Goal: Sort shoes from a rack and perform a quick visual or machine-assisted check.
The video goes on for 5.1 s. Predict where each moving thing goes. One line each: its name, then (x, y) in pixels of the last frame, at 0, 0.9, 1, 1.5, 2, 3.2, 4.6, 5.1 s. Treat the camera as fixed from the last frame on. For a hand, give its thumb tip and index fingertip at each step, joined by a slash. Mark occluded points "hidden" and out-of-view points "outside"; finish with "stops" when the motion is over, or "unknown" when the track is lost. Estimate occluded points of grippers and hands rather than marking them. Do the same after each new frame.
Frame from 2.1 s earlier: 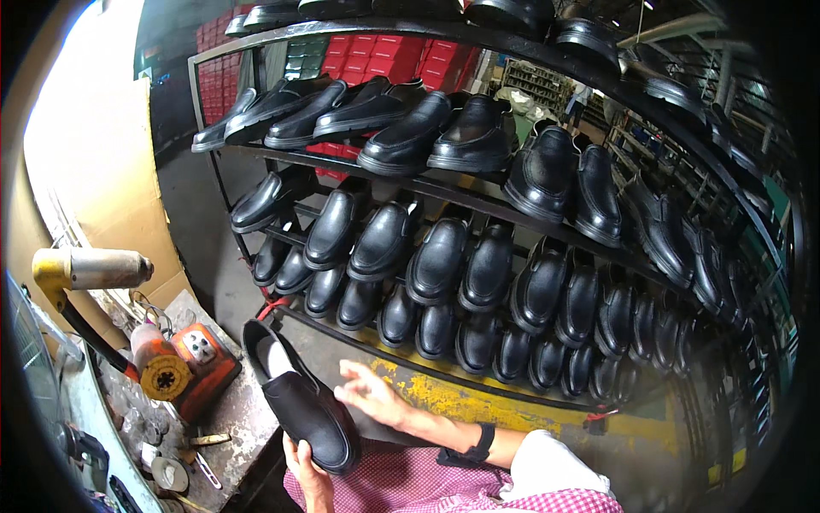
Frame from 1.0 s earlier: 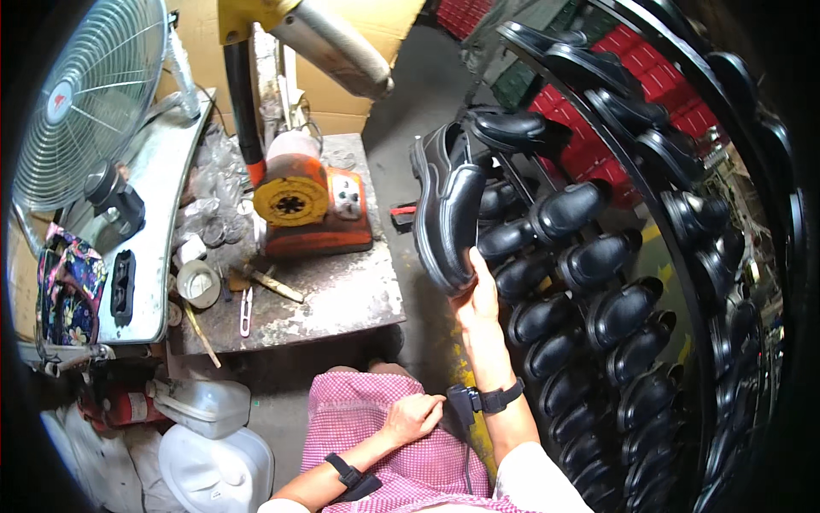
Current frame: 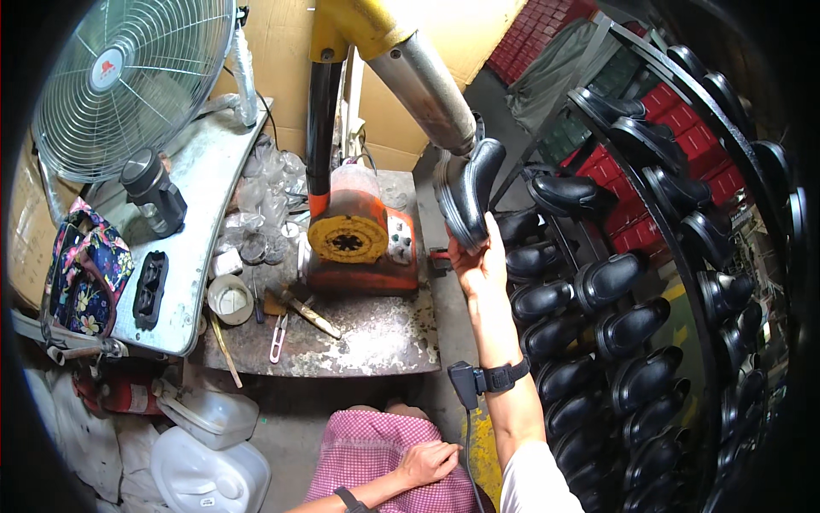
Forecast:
black leather slip-on shoe: (469, 187) (476, 182) (474, 206) (466, 419) (491, 412) (586, 232) stops
black leather slip-on shoe: (570, 195) (570, 195) (570, 195) (570, 195) (570, 195) (570, 195) (486, 432) (451, 419)
left hand: (456, 453)/(455, 447) (455, 452)/(457, 446) (455, 452)/(457, 447) (408, 373)/(434, 373) (428, 392)/(421, 367) (464, 443)/(468, 439) (404, 401)/(438, 395) (422, 409)/(410, 376)
right hand: (490, 216)/(470, 212) (483, 204)/(526, 186) (491, 230)/(523, 215) (520, 452)/(525, 404) (530, 461)/(523, 430) (581, 184)/(597, 176) (496, 443)/(505, 421) (477, 458)/(479, 417)

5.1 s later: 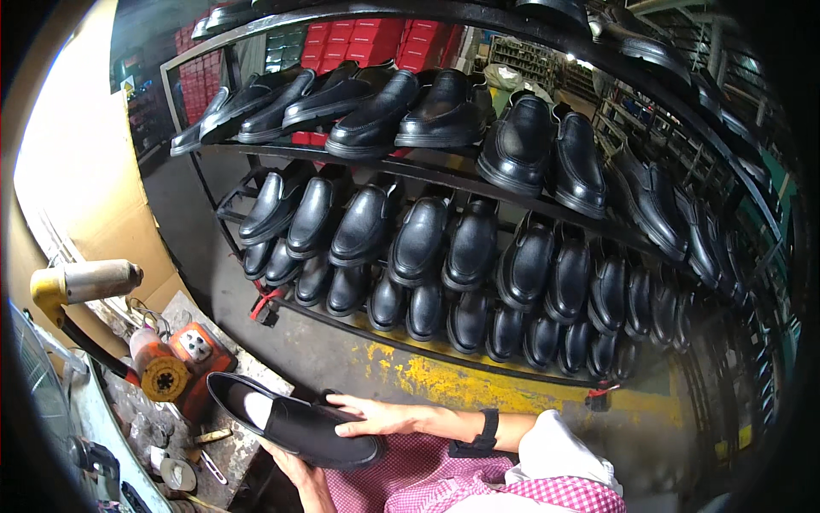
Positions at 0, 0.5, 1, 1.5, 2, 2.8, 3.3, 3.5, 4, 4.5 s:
black leather slip-on shoe: (295, 421) (285, 374) (238, 323) (193, 301) (185, 273) (180, 282) (189, 292) (239, 342) (336, 417) (278, 262)
left hand: (276, 431)/(263, 418) (294, 421)/(309, 410) (357, 420)/(360, 418) (355, 424)/(356, 421) (354, 426)/(354, 423) (350, 426)/(353, 423) (350, 426)/(353, 425) (320, 428)/(330, 420) (259, 423)/(284, 411) (341, 417)/(332, 405)
right hand: (337, 428)/(328, 397) (330, 383)/(323, 364) (274, 320)/(262, 327) (215, 291)/(206, 302) (200, 268)/(187, 284) (177, 294)/(190, 250) (202, 302)/(213, 264) (273, 333)/(265, 320) (400, 394)/(366, 362) (320, 281)/(309, 275)

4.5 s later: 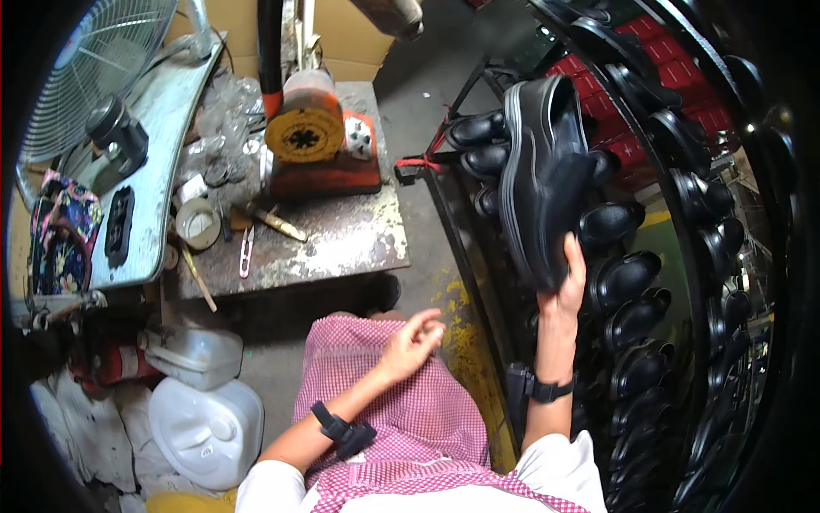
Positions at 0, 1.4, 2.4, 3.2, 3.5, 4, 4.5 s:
black leather slip-on shoe: (546, 180) (533, 90) stops
black leather slip-on shoe: hidden hidden outside outside outside outside (695, 478)
left hand: (436, 333)/(435, 314) (441, 328)/(443, 324) (446, 330)/(436, 330) (431, 327)/(423, 318) (432, 325)/(425, 317) (435, 329)/(426, 323) (443, 338)/(434, 334)
right hand: (570, 238)/(558, 219) (536, 19)/outside unknown

